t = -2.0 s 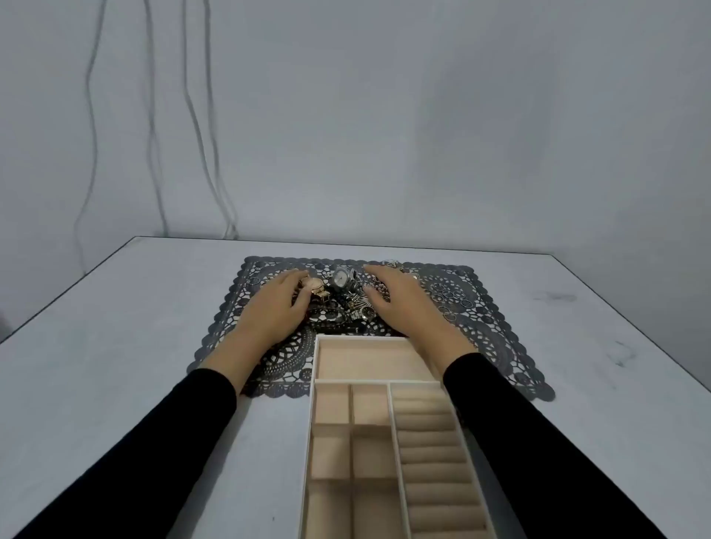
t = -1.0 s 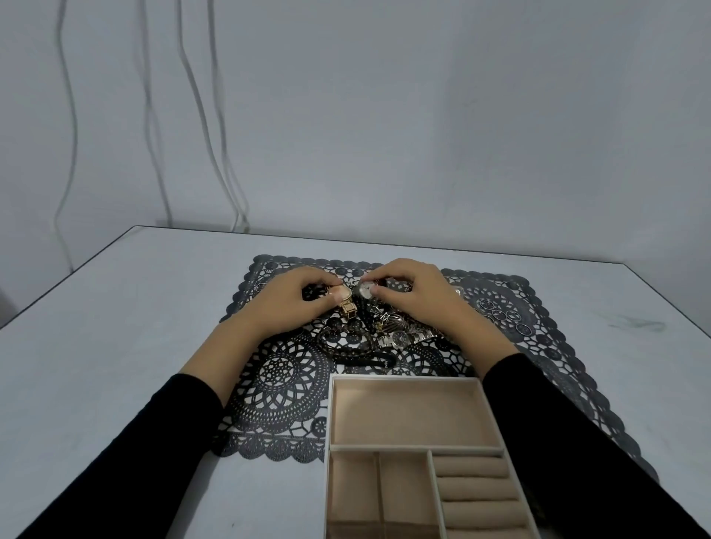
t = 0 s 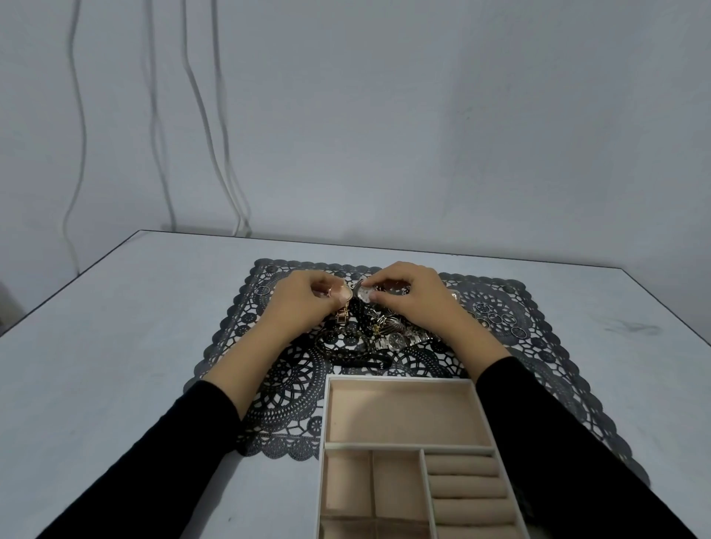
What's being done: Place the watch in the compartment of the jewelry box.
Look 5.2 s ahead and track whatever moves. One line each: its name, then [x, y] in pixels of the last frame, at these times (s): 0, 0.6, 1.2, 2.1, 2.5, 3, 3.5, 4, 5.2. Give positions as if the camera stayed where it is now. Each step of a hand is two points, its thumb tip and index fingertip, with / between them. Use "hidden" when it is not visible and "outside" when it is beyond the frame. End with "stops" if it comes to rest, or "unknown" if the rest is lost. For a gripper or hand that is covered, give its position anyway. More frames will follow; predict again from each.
gold round-faced watch: [341, 295] [343, 294] [341, 287] [343, 264] [347, 279] [355, 376] [352, 398] [353, 409] [347, 405]
large silver watch with white dial: [367, 292] [372, 284] [382, 271] [401, 248] [426, 258] [461, 309] [465, 328] [471, 331] [454, 333]
left hand: [350, 296]/[345, 282] [346, 301]/[353, 281] [339, 293]/[352, 278] [345, 269]/[352, 245] [349, 284]/[355, 253] [356, 382]/[365, 343] [348, 409]/[357, 372] [354, 407]/[362, 387] [339, 401]/[352, 374]
right hand: [369, 294]/[363, 283] [378, 285]/[367, 284] [386, 272]/[376, 267] [407, 258]/[398, 238] [432, 271]/[424, 244] [471, 329]/[464, 292] [475, 350]/[465, 310] [480, 350]/[478, 315] [465, 357]/[459, 324]

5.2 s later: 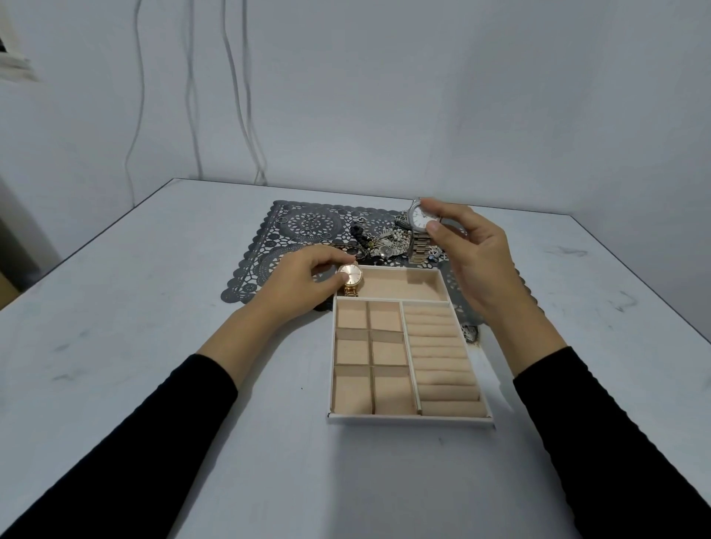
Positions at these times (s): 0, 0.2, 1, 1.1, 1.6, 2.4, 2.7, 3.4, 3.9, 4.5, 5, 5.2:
large silver watch with white dial: [422, 218] [422, 217] [383, 244] [379, 249] [375, 263] [374, 279] stops
left hand: [346, 273]/[354, 256] [341, 268]/[349, 249] [319, 273]/[310, 250] [319, 272]/[309, 250] [318, 272]/[309, 250] [319, 273]/[310, 252] [319, 273]/[309, 252] [318, 272]/[311, 251] [347, 235]/[354, 228] [384, 245]/[386, 238] [387, 254]/[393, 243] [386, 254]/[392, 245]
right hand: [427, 227]/[424, 205] [427, 224]/[425, 203] [389, 255]/[384, 233] [385, 259]/[380, 237] [380, 274]/[375, 256] [382, 288]/[376, 273] [380, 286]/[373, 271] [388, 284]/[381, 276] [431, 242]/[427, 232] [431, 226]/[428, 218] [429, 231]/[426, 225] [429, 230]/[428, 225]

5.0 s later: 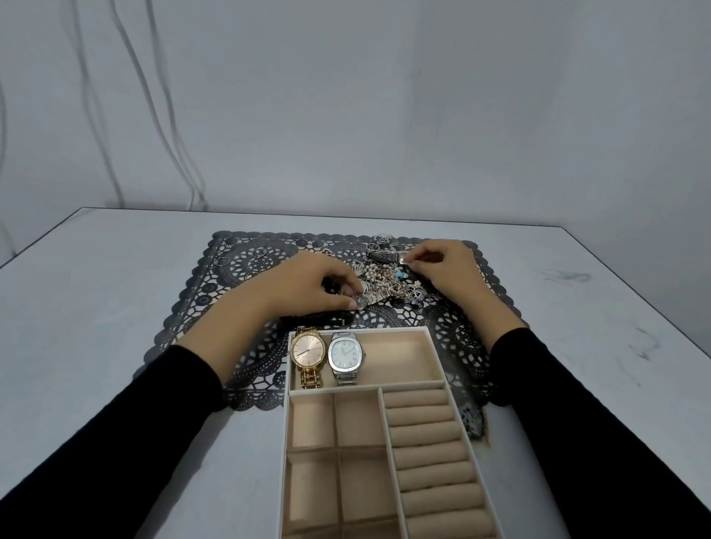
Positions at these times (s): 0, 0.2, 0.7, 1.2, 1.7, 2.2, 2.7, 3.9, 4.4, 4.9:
silver rectangular-faced watch: [403, 259] [405, 258] [408, 258] [405, 253] [405, 243] [407, 236] [404, 224] [399, 304] [385, 339] [378, 346]
slim metal watch with dark dial: [360, 300] [359, 301] [358, 304] [358, 285] [346, 273] [348, 269] [344, 247] [271, 306] [272, 319] [276, 327]
left hand: [358, 305]/[365, 289] [358, 306]/[364, 291] [355, 311]/[360, 298] [356, 285]/[367, 277] [338, 263]/[351, 266] [359, 273]/[362, 264] [343, 253]/[336, 246] [262, 316]/[263, 301] [266, 326]/[268, 306] [274, 334]/[277, 319]
right hand: [409, 264]/[404, 258] [409, 263]/[407, 257] [411, 261]/[409, 256] [410, 261]/[407, 251] [414, 252]/[407, 243] [411, 243]/[405, 236] [412, 231]/[406, 219] [412, 305]/[406, 295] [395, 334]/[387, 326] [387, 342]/[374, 335]

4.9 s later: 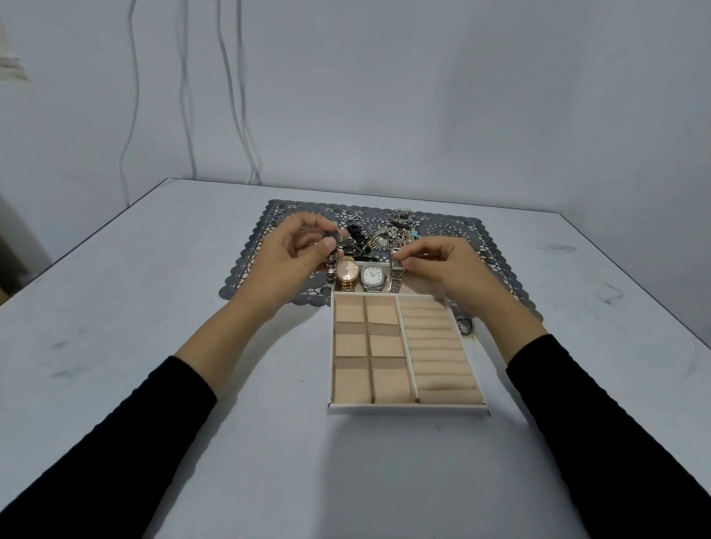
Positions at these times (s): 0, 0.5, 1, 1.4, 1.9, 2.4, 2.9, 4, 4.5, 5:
slim metal watch with dark dial: [332, 238] [331, 238] [329, 237] [329, 238] [333, 241] [333, 242] [341, 237] [415, 268] stops
left hand: [331, 242]/[334, 231] [332, 243]/[333, 231] [330, 240]/[331, 228] [330, 241]/[332, 229] [331, 243]/[334, 233] [332, 244]/[335, 232] [340, 241]/[342, 230] [418, 276]/[421, 263] stops
right hand: [403, 263]/[395, 256] [400, 271]/[394, 266] [391, 266]/[387, 260] [394, 266]/[387, 261] [391, 268]/[385, 261] [393, 269]/[388, 261] [436, 254]/[428, 243] [460, 294]/[460, 275] stops

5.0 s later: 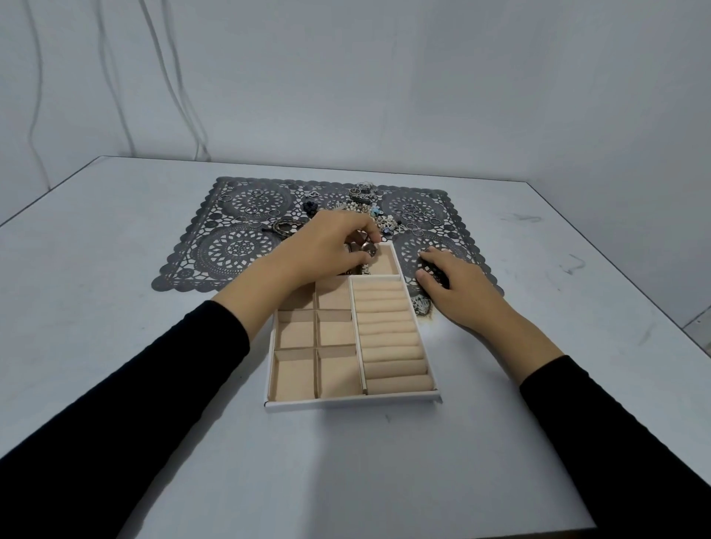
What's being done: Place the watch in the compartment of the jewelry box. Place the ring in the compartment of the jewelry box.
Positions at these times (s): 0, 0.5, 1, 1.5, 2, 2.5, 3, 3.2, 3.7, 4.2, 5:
thin openwork ring: hidden hidden hidden hidden hidden hidden hidden hidden [319, 201] [317, 192] [293, 190]
left hand: [369, 258]/[377, 242] [366, 258]/[367, 243] [366, 257]/[367, 243] [291, 200]/[300, 197] [285, 214]/[293, 206] [302, 190]/[307, 186] [316, 189]/[317, 191] [320, 194]/[317, 193] [317, 196]/[318, 194] [311, 192]/[314, 187] [286, 188]/[287, 185]
right hand: [420, 271]/[420, 249] [420, 269]/[420, 250] [420, 270]/[421, 251] [426, 236]/[424, 226] [382, 214]/[379, 203] [367, 190]/[364, 186] [355, 186]/[352, 183] [352, 186]/[349, 183] [356, 193]/[355, 187] [362, 180]/[361, 179] [363, 184]/[362, 179]

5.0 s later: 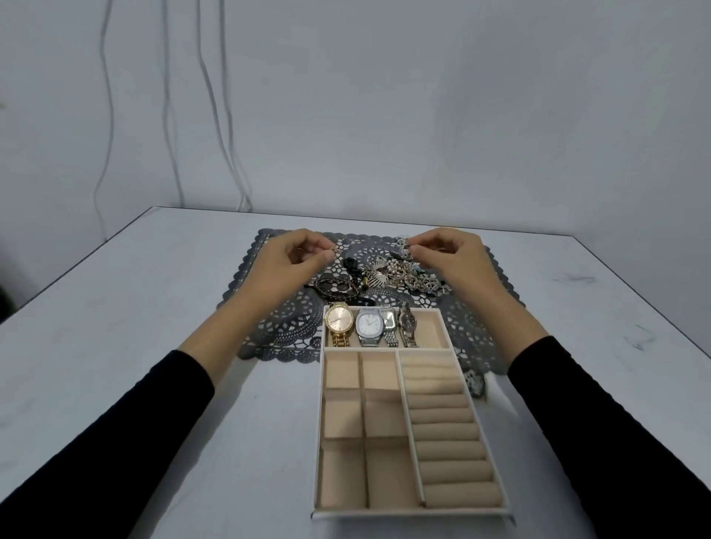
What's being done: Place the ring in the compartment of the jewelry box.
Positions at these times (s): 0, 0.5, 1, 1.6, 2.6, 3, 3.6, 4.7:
round metal band ring: [405, 250] [400, 304] [375, 373] stops
thin openwork ring: [337, 250] [330, 293] [335, 315] [337, 318] [348, 364] [346, 371] [341, 378] hidden
left hand: [332, 252]/[333, 248] [324, 297]/[323, 289] [329, 323]/[326, 313] [331, 330]/[328, 319] [345, 372]/[351, 366] [348, 371]/[353, 365] [314, 284]/[324, 278] [391, 238]/[396, 236]
right hand: [411, 249]/[409, 243] [408, 307]/[403, 296] [374, 367]/[366, 363] [374, 367]/[362, 368] [462, 341]/[460, 323] [460, 342]/[458, 322] [458, 301]/[456, 287] [415, 236]/[409, 232]

